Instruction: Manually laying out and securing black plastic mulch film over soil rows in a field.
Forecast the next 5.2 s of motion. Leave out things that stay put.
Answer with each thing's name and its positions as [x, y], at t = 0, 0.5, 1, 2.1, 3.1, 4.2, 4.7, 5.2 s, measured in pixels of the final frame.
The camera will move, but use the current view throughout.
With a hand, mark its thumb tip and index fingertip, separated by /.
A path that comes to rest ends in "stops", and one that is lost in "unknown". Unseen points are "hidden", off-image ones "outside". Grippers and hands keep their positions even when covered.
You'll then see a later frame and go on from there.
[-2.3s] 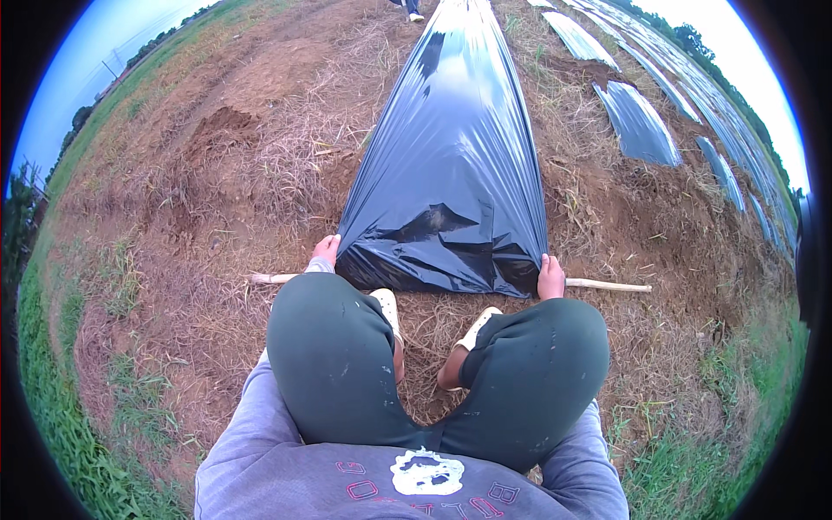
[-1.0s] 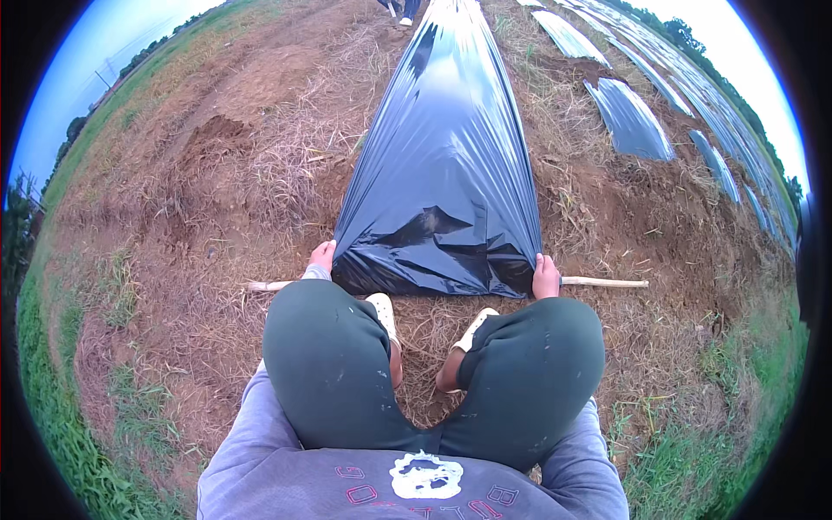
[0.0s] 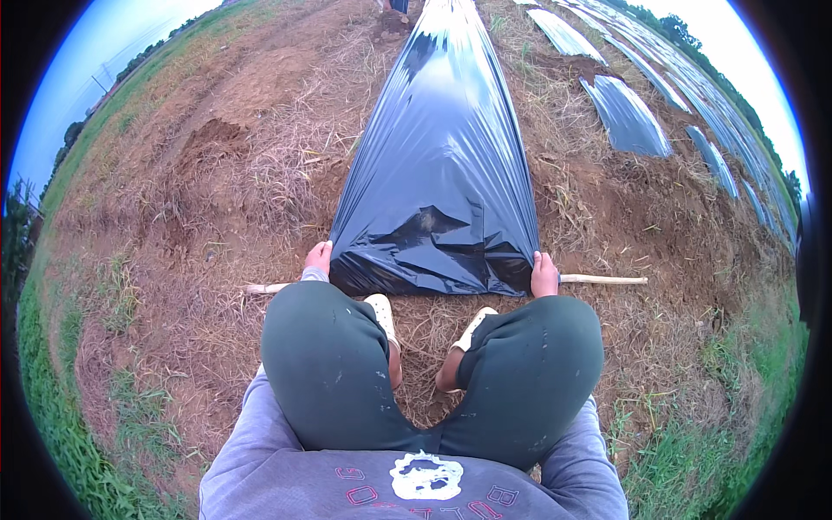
left hand: [330, 241]/[330, 246] [323, 243]/[323, 249] [323, 246]/[322, 250] [323, 245]/[322, 250] [319, 262]/[320, 266] [319, 263]/[320, 270] [316, 261]/[320, 264] [314, 254]/[313, 259]
right hand: [539, 252]/[540, 263] [545, 254]/[547, 264] [547, 256]/[550, 267] [546, 256]/[547, 266] [547, 271]/[546, 278] [550, 272]/[551, 277] [549, 270]/[550, 274] [550, 264]/[546, 271]

